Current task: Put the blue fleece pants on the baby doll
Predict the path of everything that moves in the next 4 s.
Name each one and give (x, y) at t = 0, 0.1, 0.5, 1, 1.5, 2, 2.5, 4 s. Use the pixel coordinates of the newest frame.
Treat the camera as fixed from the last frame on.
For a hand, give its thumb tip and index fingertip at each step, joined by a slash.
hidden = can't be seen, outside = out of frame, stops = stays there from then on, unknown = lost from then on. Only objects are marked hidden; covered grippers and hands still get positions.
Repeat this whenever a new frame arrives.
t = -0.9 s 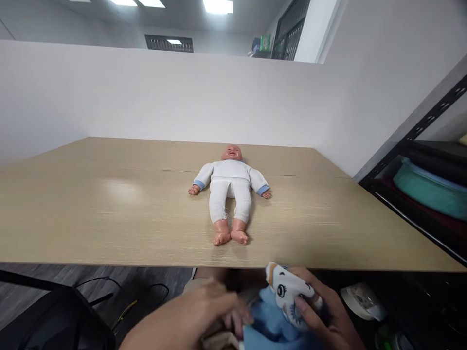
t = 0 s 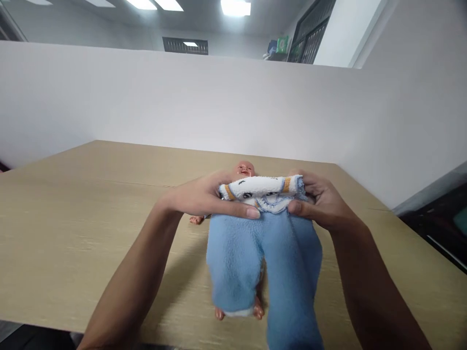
blue fleece overall pants: (264, 248) (251, 237) (240, 218) (245, 220) (250, 224) (259, 224) (263, 257) (238, 285)
left hand: (256, 221)/(250, 209) (251, 213)/(246, 203) (252, 194)/(255, 185) (245, 190)/(246, 190) (237, 193)/(239, 192) (226, 209)/(225, 208) (243, 267)/(253, 240) (219, 282)/(222, 268)
right hand: (284, 211)/(281, 197) (285, 209)/(282, 198) (263, 231)/(248, 205) (272, 243)/(252, 223) (281, 265)/(259, 250) (278, 239)/(248, 225) (271, 281)/(248, 253) (235, 275)/(235, 259)

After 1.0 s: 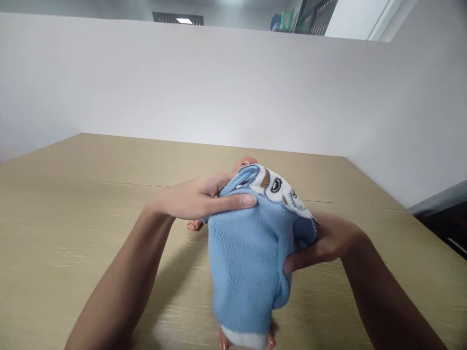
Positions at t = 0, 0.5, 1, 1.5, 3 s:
blue fleece overall pants: (255, 245) (263, 252) (277, 254) (284, 306) (244, 307)
left hand: (257, 210)/(256, 203) (245, 210)/(246, 204) (231, 235)/(230, 227) (259, 329)/(267, 273) (222, 302)/(225, 283)
right hand: (291, 275)/(264, 245) (310, 318)/(276, 289) (307, 284)/(259, 249) outside/(261, 291) (241, 298)/(240, 277)

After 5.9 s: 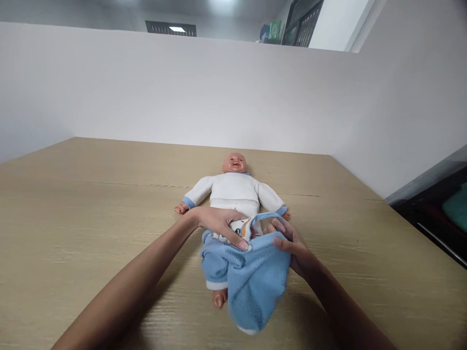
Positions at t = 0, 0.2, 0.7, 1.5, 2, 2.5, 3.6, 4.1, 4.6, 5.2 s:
blue fleece overall pants: (248, 267) (249, 268) (249, 269) (252, 259) (249, 250) (248, 251) (249, 280) (246, 261) (241, 255) (236, 245)
left hand: (243, 253)/(247, 241) (245, 248)/(245, 243) (243, 255)/(254, 250) (246, 246)/(251, 244) (245, 252)/(254, 245) (250, 269)/(266, 254) (246, 292)/(256, 246) (247, 265)/(255, 241) (229, 251)/(227, 240) (213, 224)/(220, 222)
right hand: (273, 242)/(278, 235) (269, 257)/(262, 241) (267, 246)/(251, 241) (286, 275)/(260, 259) (288, 260)/(260, 248) (271, 243)/(262, 232) (272, 299)/(277, 284) (268, 268)/(272, 249) (266, 246)/(267, 243) (258, 220)/(257, 222)

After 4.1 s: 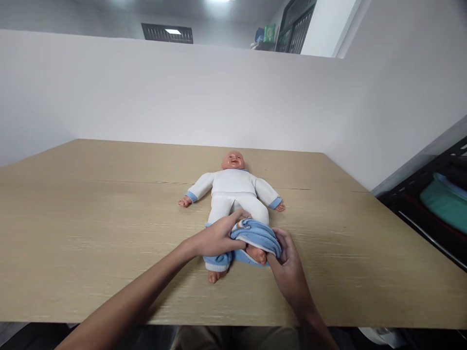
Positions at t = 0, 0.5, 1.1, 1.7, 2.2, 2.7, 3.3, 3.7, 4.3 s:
blue fleece overall pants: (245, 243) (241, 237) (236, 231) (231, 223) stops
left hand: (246, 245)/(253, 225) (230, 234)/(228, 225) (215, 213)/(221, 213) (215, 191)/(212, 196) (210, 197)/(215, 199) (212, 193)/(211, 198) (212, 195)/(215, 195) (209, 195)/(215, 190) (208, 191)/(209, 194)
right hand: (265, 249)/(268, 233) (262, 229)/(263, 228) (256, 209)/(255, 212) (252, 194)/(252, 199) (254, 197)/(251, 198) (251, 193)/(252, 199) (256, 197)/(253, 196) (257, 201)/(250, 198) (255, 199)/(255, 201)

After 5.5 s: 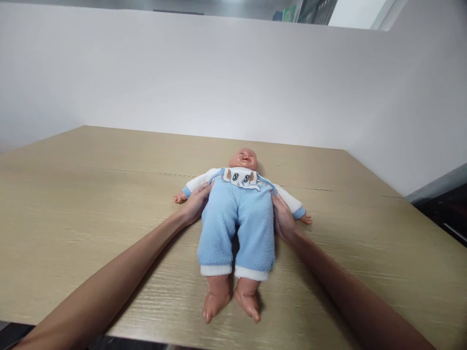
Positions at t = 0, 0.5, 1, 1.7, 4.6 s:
blue fleece overall pants: (238, 222) (240, 224) (247, 223) (243, 227) (241, 230)
left hand: (217, 184)/(219, 190) (214, 183)/(215, 189) (209, 180)/(213, 182) (209, 182)/(213, 180) (229, 172)/(230, 171)
right hand: (270, 192)/(265, 186) (272, 194)/(270, 198) (270, 165)/(271, 179) (212, 183)/(205, 182) (240, 170)/(241, 174)

